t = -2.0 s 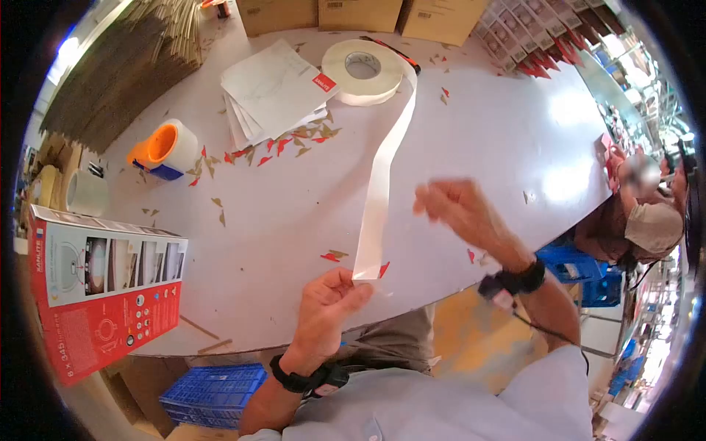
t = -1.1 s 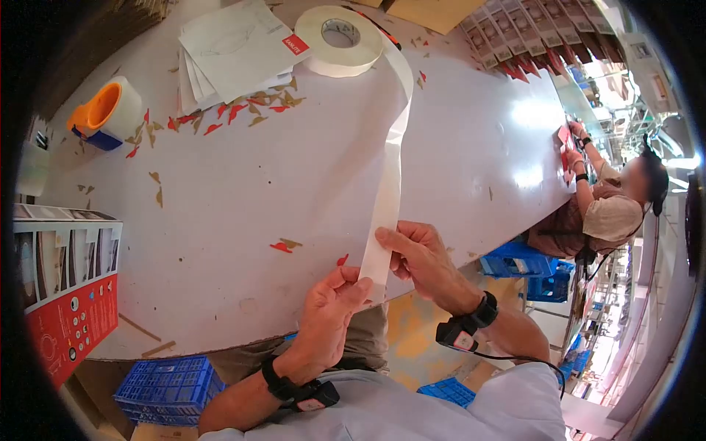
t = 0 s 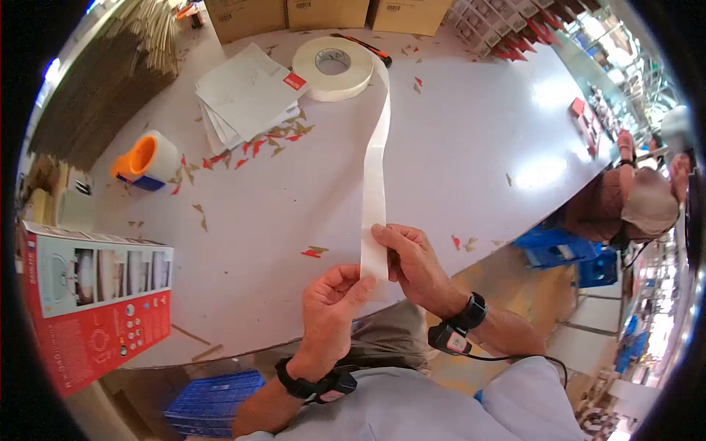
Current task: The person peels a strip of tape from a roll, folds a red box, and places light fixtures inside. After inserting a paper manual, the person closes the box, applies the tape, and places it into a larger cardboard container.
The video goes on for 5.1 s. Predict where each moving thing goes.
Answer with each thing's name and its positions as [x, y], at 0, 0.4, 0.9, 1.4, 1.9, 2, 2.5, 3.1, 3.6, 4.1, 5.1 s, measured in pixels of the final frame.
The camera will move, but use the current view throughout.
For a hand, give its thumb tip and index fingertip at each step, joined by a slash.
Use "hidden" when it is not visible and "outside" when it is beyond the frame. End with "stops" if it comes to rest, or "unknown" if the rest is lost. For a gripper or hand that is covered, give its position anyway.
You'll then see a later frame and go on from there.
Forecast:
white tape strip trailing from roll: [375, 176] [380, 179] [377, 175] [346, 176] [328, 176] [324, 177] [332, 179] [343, 180] [331, 180] [352, 162] [357, 158]
left hand: [368, 280]/[371, 270] [346, 281]/[348, 274] [323, 267]/[328, 262] [301, 274]/[305, 265] [319, 280]/[319, 268] [323, 278]/[322, 266] [338, 273]/[336, 263] [336, 279]/[337, 267] [309, 274]/[314, 264] [324, 254]/[317, 239] [326, 250]/[310, 217]
right hand: [379, 223]/[376, 251] [368, 229]/[367, 253] [352, 226]/[346, 251] [349, 230]/[350, 242] [340, 277]/[337, 266] [338, 277]/[337, 268] [352, 265]/[351, 260] [356, 259]/[358, 257] [369, 229]/[373, 236] [364, 216]/[362, 222] [346, 230]/[341, 234]

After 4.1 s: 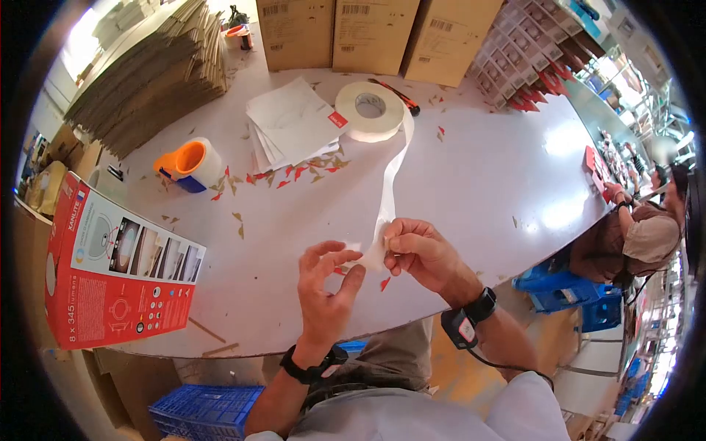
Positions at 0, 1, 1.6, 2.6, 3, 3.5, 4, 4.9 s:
white tape strip trailing from roll: [388, 193] [391, 191] [369, 194] [372, 180] [371, 181] [377, 185] [341, 193] [344, 194]
left hand: [355, 266]/[350, 253] [357, 263]/[345, 236] [356, 265]/[353, 240] [353, 269]/[352, 268] [355, 272]/[353, 276] [338, 266]/[339, 261] [302, 275]/[299, 265] [391, 344]/[391, 343]
right hand: [393, 237]/[391, 242] [376, 247]/[371, 251] [384, 255]/[380, 263] [370, 240]/[364, 242] [366, 238]/[361, 244] [362, 240]/[356, 238] [393, 266]/[397, 261] [443, 343]/[428, 325]

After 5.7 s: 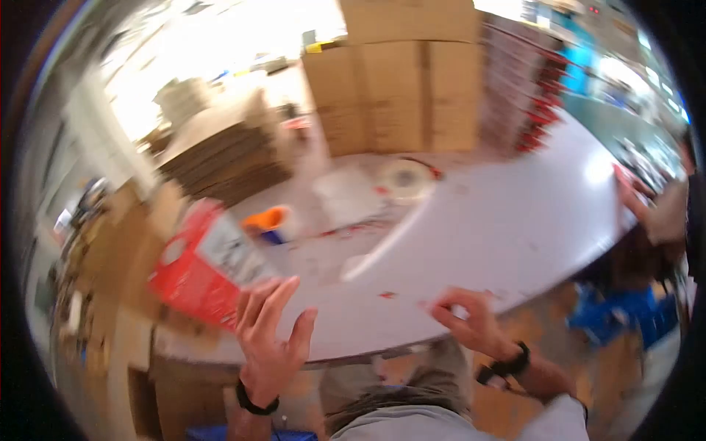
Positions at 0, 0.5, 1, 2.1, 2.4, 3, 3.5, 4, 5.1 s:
red Xanlite product box: [212, 265] [244, 263] hidden [410, 252] [413, 254] [416, 254] [402, 267] [403, 266] [407, 263]
left hand: [307, 309]/[291, 279] [206, 255]/[198, 220] unknown
right hand: [431, 311]/[432, 310] [423, 347]/[422, 348] unknown

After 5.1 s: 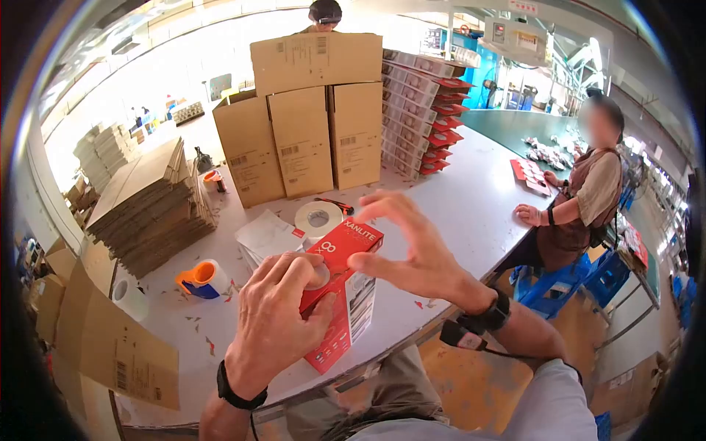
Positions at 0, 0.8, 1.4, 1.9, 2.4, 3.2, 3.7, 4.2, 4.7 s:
red Xanlite product box: [340, 289] [317, 329] [226, 231] [221, 231] [214, 230] hidden [60, 247] [62, 260] [61, 275]
open cardboard carton holding red boxes: [113, 342] [113, 342] [107, 347] [121, 348] [119, 348] [89, 367] [86, 386] [93, 396] [94, 401]
left hand: [327, 297]/[313, 286] [337, 299]/[315, 289] [77, 372]/[57, 360] [79, 356]/[66, 346] [78, 355]/[65, 347] [91, 387]/[81, 375] [122, 432]/[88, 385] [110, 430]/[85, 389] [114, 428]/[81, 385]
right hand: [355, 261]/[366, 218] [342, 307]/[284, 248] [260, 199]/[244, 118] [124, 70]/[148, 55] [151, 140]/[164, 45] unknown

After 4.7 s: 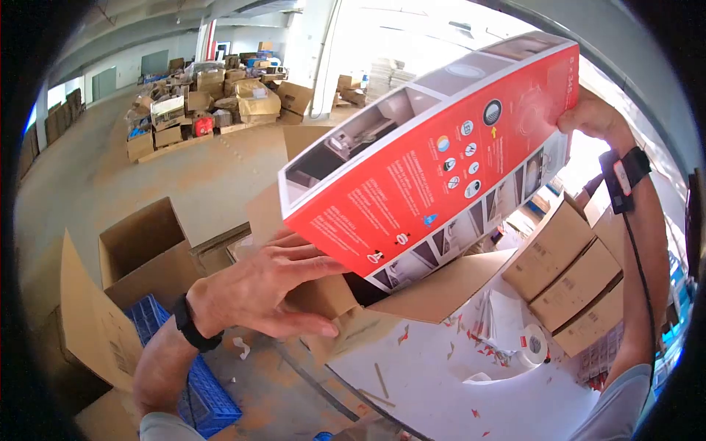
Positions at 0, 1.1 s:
red Xanlite product box: [432, 168] [443, 191]
left hand: [328, 338]/[353, 265] [332, 271]/[344, 235]

